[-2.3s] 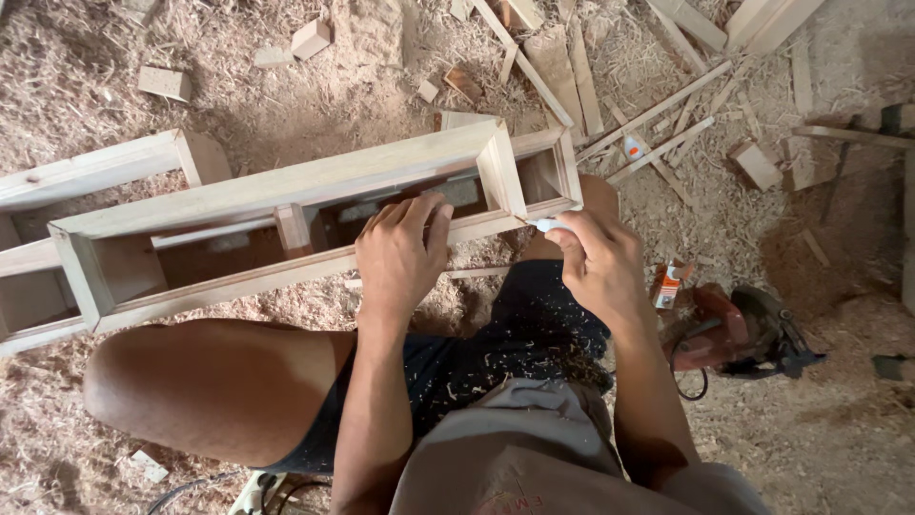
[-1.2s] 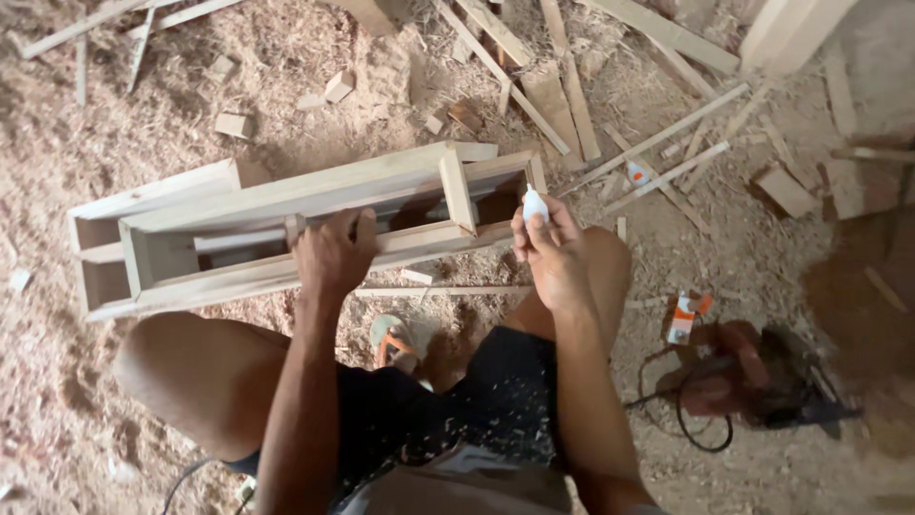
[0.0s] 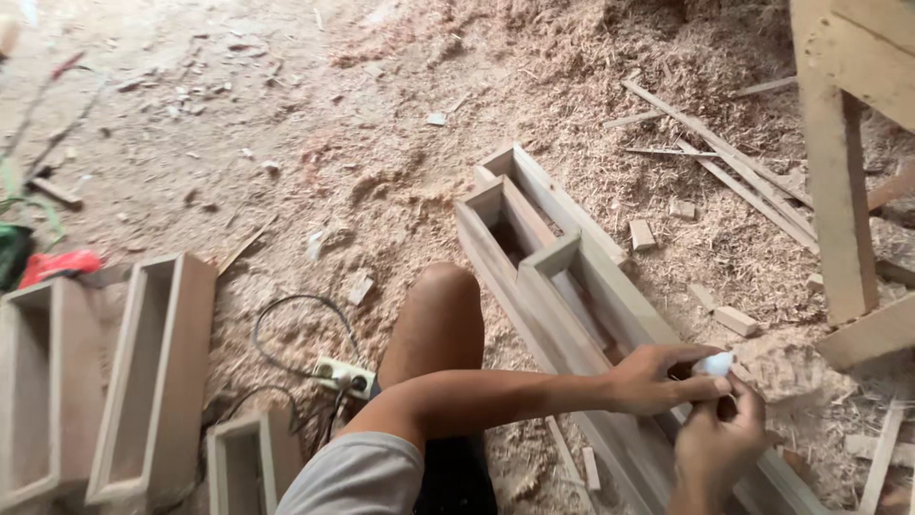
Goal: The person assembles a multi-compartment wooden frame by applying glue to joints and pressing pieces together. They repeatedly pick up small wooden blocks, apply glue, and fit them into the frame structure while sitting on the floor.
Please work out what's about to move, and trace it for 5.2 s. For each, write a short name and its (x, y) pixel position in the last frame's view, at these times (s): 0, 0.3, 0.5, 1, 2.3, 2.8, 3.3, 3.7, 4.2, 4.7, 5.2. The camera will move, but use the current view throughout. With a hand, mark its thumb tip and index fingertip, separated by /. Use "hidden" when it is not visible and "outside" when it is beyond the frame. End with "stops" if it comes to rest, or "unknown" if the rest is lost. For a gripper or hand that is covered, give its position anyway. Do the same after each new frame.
small white glue bottle: (713, 366) (640, 229) (556, 140) (598, 200) (583, 184) stops
left hand: (717, 386)/(720, 348) (604, 247)/(628, 218) (568, 154)/(572, 144) (606, 204)/(608, 196) (593, 185)/(596, 192) (590, 185)/(598, 188) (591, 187)/(601, 190) (593, 185)/(603, 188) stops
right hand: (706, 374)/(717, 369) (699, 263)/(711, 261) (790, 229)/(790, 232) (780, 324)/(778, 328) (578, 216)/(580, 219) (570, 229)/(574, 230) (568, 220)/(571, 223) (571, 220)/(573, 224) stops

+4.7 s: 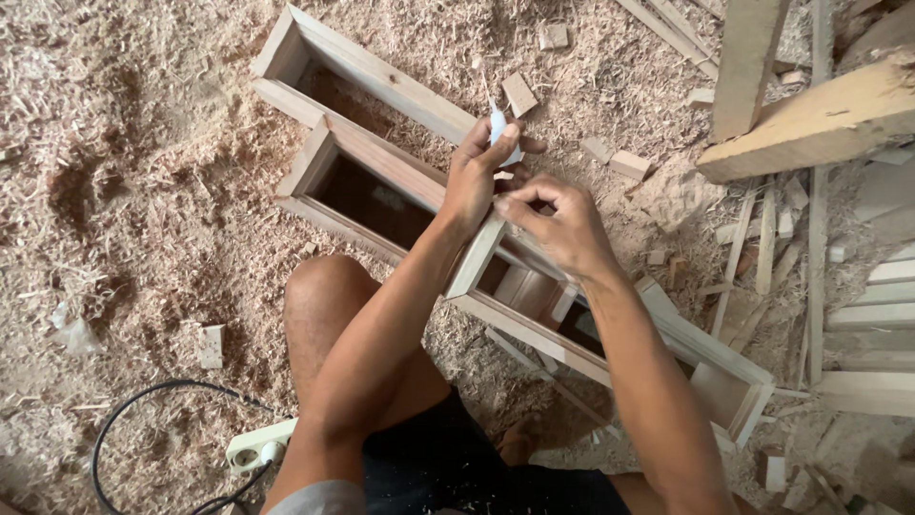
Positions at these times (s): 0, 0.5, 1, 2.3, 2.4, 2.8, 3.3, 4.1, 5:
small white glue bottle: (500, 133) (502, 135) (504, 139) (506, 139) (506, 139) (506, 141) (509, 141) (511, 145) (522, 150)
left hand: (508, 127)/(522, 128) (511, 126)/(525, 128) (518, 127)/(529, 130) (522, 121)/(534, 123) (520, 121)/(534, 122) (522, 124)/(535, 126) (523, 129)/(537, 126) (524, 128)/(537, 129) (540, 143)/(547, 140)
right hand: (506, 212)/(509, 216) (504, 208)/(508, 218) (502, 213)/(510, 223) (512, 229)/(510, 219) (508, 225)/(510, 222) (511, 207)/(511, 212) (466, 312)/(461, 303) (467, 335)/(472, 307) (481, 328)/(462, 314)

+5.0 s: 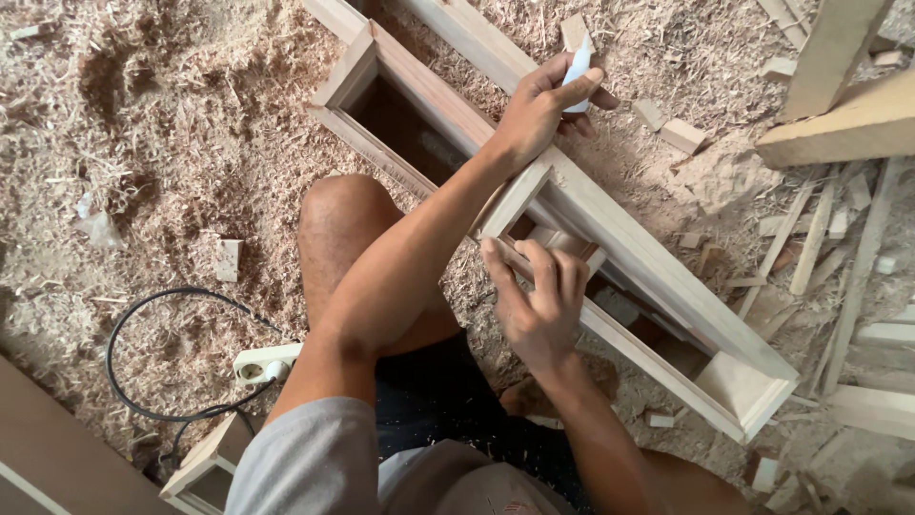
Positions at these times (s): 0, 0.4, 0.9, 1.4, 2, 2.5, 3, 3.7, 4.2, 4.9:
small white glue bottle: (578, 76) (581, 70) (604, 97) (611, 95) (604, 98) (606, 102) (610, 101) (614, 97) (608, 95) (601, 97)
left hand: (600, 67)/(607, 69) (601, 69)/(612, 66) (627, 110)/(630, 113) (637, 102)/(621, 103) (626, 107)/(624, 105) (628, 112)/(625, 115) (630, 111)/(633, 115) (634, 107)/(634, 117) (629, 106)/(627, 115) (621, 110)/(623, 113)
right hand: (502, 264)/(485, 244) (498, 259)/(486, 233) (788, 162)/(790, 159) (749, 156)/(744, 146) (638, 226)/(637, 222) (495, 249)/(491, 235) (500, 262)/(490, 240) (498, 266)/(493, 235) (500, 275)/(502, 244) (482, 302)/(530, 253)

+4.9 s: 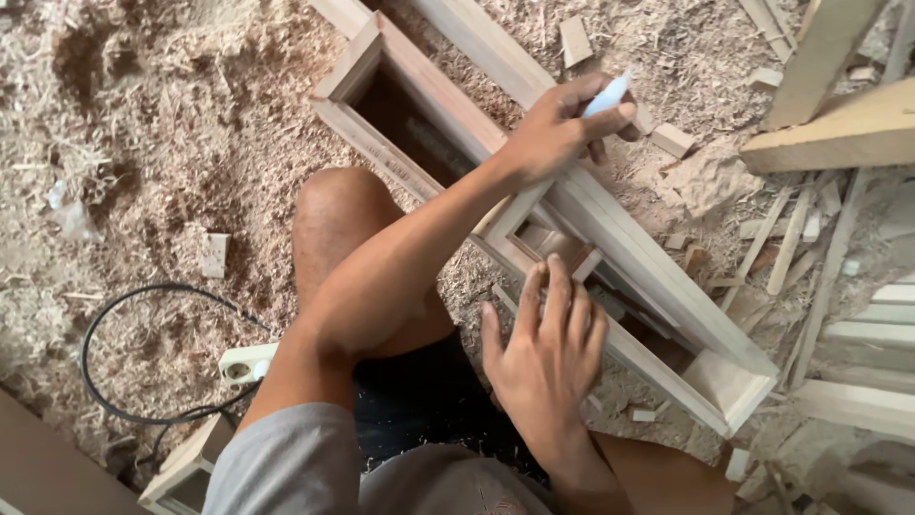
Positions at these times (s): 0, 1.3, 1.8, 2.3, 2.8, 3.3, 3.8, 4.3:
small white glue bottle: (606, 99) (575, 90) (596, 198) (540, 259) stops
left hand: (627, 112)/(626, 115) (600, 109)/(613, 100) (576, 127)/(613, 37) (513, 11)/(525, 0) (530, 16)/(542, 6) (529, 14)/(542, 6) (531, 23)/(544, 15) (540, 21)/(553, 15)
right hand: (485, 299)/(534, 251) (616, 170)/(623, 144) (590, 214)/(580, 196) (547, 267)/(544, 249) (541, 261)/(546, 246) (539, 265)/(539, 248) (540, 268)/(542, 252) (552, 264)/(546, 252)

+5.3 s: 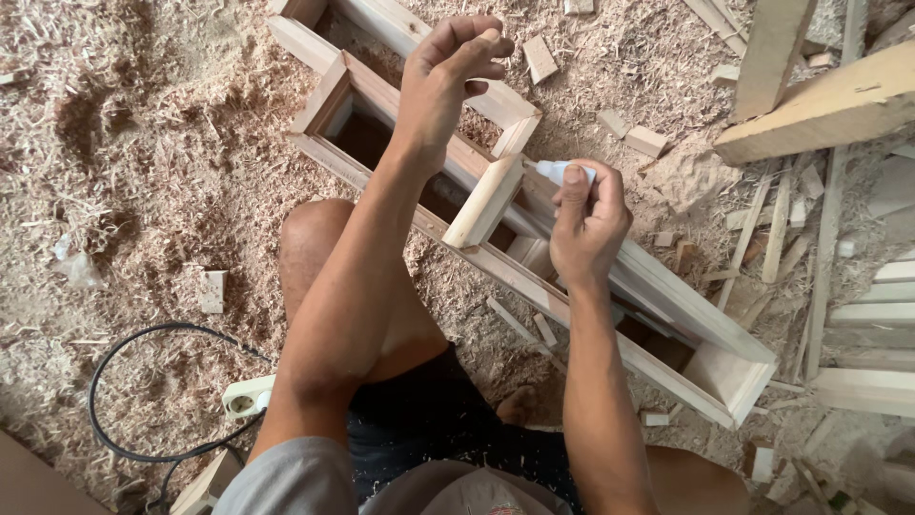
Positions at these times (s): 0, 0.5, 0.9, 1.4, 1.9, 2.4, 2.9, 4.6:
small white glue bottle: (565, 173) (563, 170) (563, 167) (563, 167) (615, 170) (846, 353) (914, 467) hidden
long wooden box frame with divider: (610, 286) (610, 286) (610, 286) (610, 286) (610, 286) (610, 286) (610, 286) (680, 274)
left hand: (486, 38)/(496, 28) (495, 41)/(504, 28) (501, 37)/(509, 26) (508, 39)/(518, 28) (507, 28)/(519, 20) (468, 14)/(485, 13) (535, 115)/(528, 127) (725, 277)/(717, 218)
right hand: (573, 172)/(565, 172) (570, 170)/(564, 170) (572, 166)/(565, 168) (574, 165)/(565, 169) (647, 169)/(617, 173) (836, 375)/(830, 352) (902, 480)/(903, 464) unknown

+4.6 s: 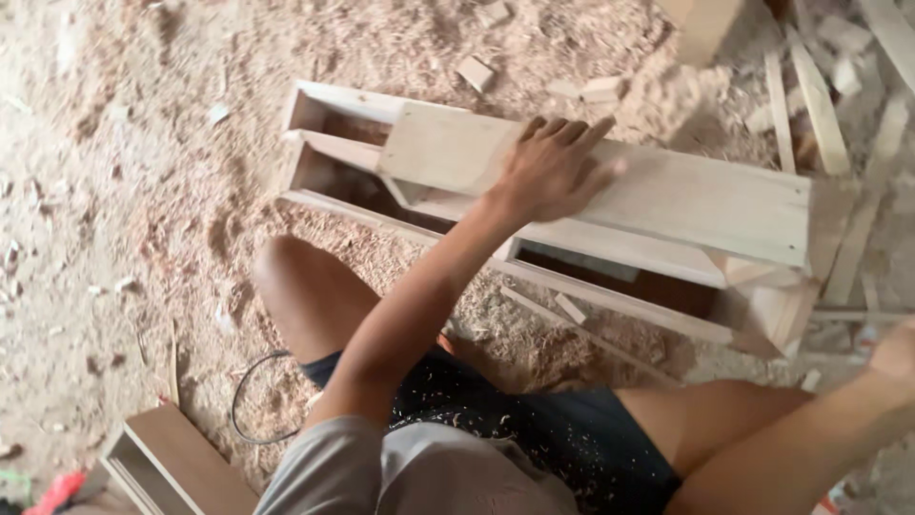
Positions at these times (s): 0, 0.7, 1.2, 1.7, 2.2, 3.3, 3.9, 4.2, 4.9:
small white glue bottle: hidden hidden hidden hidden (561, 211) (509, 179) (508, 174) (514, 177) (518, 168)
long wooden box frame with divider: (593, 193) (590, 213) (586, 206) (579, 226) (538, 212) stops
left hand: (620, 174)/(609, 124) (622, 249)/(590, 198) (589, 258)/(559, 215) (584, 285)/(563, 249) (559, 224)/(566, 192) (512, 184)/(506, 153) (513, 178)/(506, 151) (514, 181)/(507, 157) (519, 176)/(511, 158)

